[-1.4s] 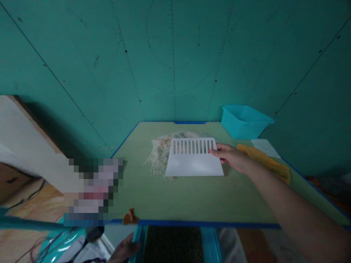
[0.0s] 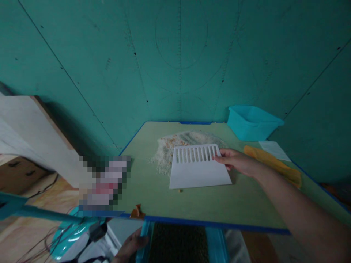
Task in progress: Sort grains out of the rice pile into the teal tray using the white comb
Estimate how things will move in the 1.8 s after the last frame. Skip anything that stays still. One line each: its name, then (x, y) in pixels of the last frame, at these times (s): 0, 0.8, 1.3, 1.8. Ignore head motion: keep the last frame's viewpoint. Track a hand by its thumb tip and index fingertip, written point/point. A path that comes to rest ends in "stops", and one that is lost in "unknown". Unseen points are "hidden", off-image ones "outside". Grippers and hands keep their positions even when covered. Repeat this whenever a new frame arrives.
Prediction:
white slotted comb scraper: (199, 167) (202, 165) (200, 172) (198, 193)
small cluster of tan grains: (180, 190) (179, 189) (176, 198) hidden
left hand: (143, 234)/(141, 230) (148, 236)/(149, 231) (143, 236)/(140, 232) (146, 240)/(151, 230)
right hand: (213, 159)/(212, 160) (215, 158)/(214, 160) (215, 167)/(215, 167) (219, 193)/(218, 189)

